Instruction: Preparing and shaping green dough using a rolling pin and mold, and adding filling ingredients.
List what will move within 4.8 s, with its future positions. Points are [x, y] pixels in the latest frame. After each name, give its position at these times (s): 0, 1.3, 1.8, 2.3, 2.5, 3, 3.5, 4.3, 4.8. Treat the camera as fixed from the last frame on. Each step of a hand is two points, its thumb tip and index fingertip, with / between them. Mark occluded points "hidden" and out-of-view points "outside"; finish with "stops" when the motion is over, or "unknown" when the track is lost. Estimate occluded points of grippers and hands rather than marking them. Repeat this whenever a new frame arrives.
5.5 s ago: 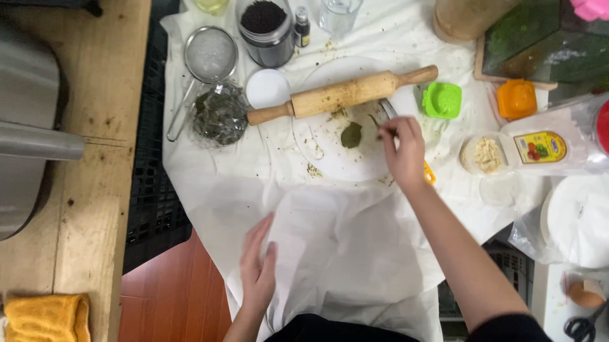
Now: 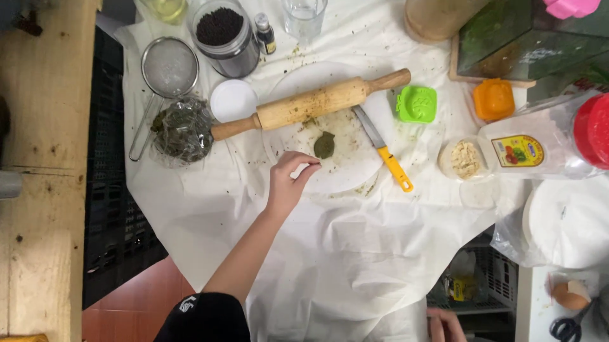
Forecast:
small scrap of green dough: [319, 162] [364, 219] [351, 191] hidden hidden hidden hidden hidden hidden
left hand: [316, 167]/[315, 162] [346, 218]/[361, 222] [327, 200]/[334, 194] [285, 164]/[276, 141] stops
right hand: [435, 315]/[430, 313] [368, 221]/[366, 216] [354, 193]/[354, 190] [331, 140]/[334, 138] [326, 141]/[328, 137] [324, 139]/[326, 136] [324, 141]/[327, 136] [327, 139]/[330, 136] [348, 135]/[347, 135]

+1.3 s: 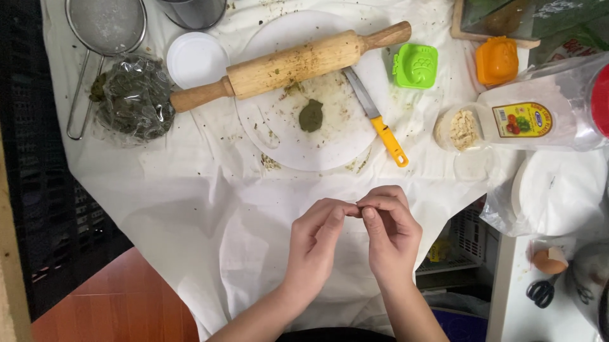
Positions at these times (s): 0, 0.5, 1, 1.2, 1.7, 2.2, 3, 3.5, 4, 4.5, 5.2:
small scrap of green dough: [359, 208] [342, 174] hidden hidden hidden hidden hidden hidden hidden hidden hidden
left hand: [340, 210]/[356, 213] [316, 186]/[323, 178] [264, 141]/[252, 115] [264, 140]/[251, 113] [262, 139]/[249, 112] [263, 138]/[248, 111] [262, 139]/[249, 111] [262, 140]/[251, 112] [265, 141]/[254, 113] [259, 141]/[248, 113] [250, 132]/[237, 103]
right hand: [363, 209]/[361, 204] [346, 177]/[346, 174] [318, 112]/[321, 110] [311, 114]/[314, 110] [309, 112]/[311, 108] [309, 114]/[312, 108] [312, 111]/[316, 108] [337, 107]/[335, 106] [320, 133]/[311, 112] [345, 140]/[343, 115] [422, 98]/[427, 73]

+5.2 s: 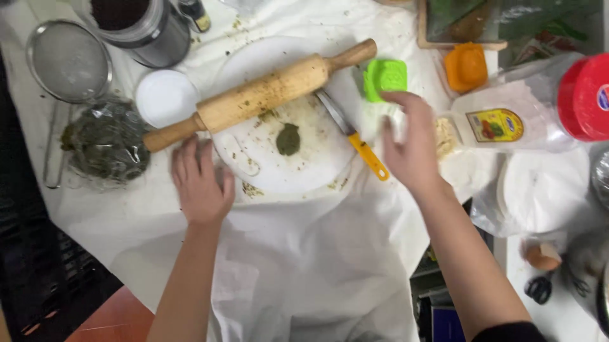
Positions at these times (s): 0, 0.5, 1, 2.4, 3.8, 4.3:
right hand: [387, 119]/[387, 96] [236, 22]/outside unknown

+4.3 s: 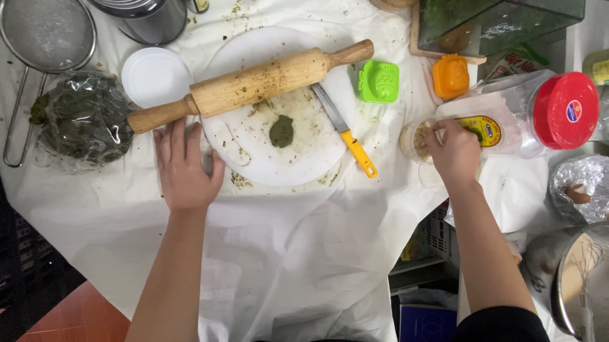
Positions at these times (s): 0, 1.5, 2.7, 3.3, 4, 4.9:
clear drinking glass: hidden hidden outside outside [368, 22] [368, 22]
right hand: [429, 133]/[435, 131] [283, 133]/[291, 131] outside [273, 3]/outside [411, 56]/[433, 35] [412, 154]/[417, 151]

